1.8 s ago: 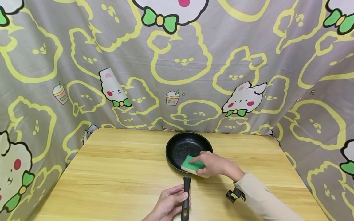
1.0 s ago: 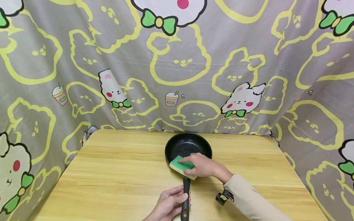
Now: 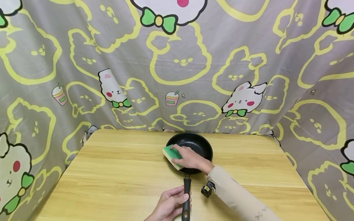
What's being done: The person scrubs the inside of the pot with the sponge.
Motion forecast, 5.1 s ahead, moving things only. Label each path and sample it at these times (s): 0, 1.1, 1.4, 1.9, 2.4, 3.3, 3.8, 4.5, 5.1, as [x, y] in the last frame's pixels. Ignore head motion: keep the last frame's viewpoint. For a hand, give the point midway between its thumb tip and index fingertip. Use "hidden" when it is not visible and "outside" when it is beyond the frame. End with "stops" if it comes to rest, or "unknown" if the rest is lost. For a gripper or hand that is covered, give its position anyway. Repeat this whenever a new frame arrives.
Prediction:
green and yellow sponge: [174, 157] [175, 151] [176, 148] [179, 146] [183, 145] [189, 147] [189, 149] [191, 150] [191, 153]
right hand: [171, 155] [172, 149] [173, 148] [178, 146] [183, 148] [189, 150] [190, 151] [191, 154] [191, 156]

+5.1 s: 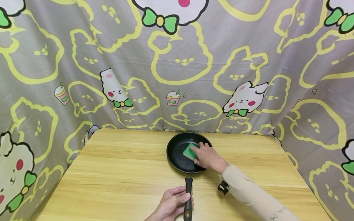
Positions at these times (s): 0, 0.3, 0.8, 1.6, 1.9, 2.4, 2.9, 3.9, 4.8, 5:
green and yellow sponge: [192, 152] [192, 154] [191, 156] [186, 160] [184, 160] [182, 160] [180, 160] [178, 158] [177, 155] [177, 154]
right hand: [192, 156] [192, 157] [191, 159] [186, 162] [184, 163] [182, 163] [180, 162] [177, 158] [176, 154] [176, 153]

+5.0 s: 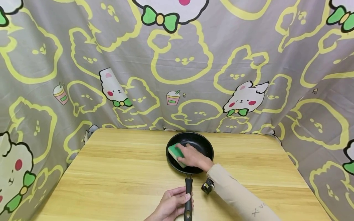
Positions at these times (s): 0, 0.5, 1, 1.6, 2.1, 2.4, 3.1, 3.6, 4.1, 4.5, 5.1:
green and yellow sponge: [177, 154] [177, 152] [178, 150] [180, 148] [185, 147] [187, 146] [191, 145] [192, 146] [193, 147] [194, 148] [195, 152]
right hand: [176, 153] [176, 151] [177, 149] [180, 147] [185, 146] [187, 147] [191, 149] [192, 149] [194, 150] [195, 151] [194, 155]

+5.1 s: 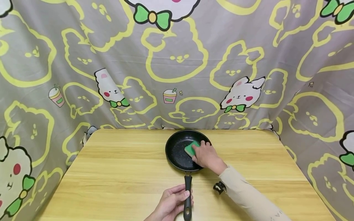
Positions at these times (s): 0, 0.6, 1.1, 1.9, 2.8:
green and yellow sponge: [193, 150] [191, 153] [193, 154] [203, 154] [223, 163]
right hand: [193, 153] [192, 156] [194, 155] [204, 154] [224, 159]

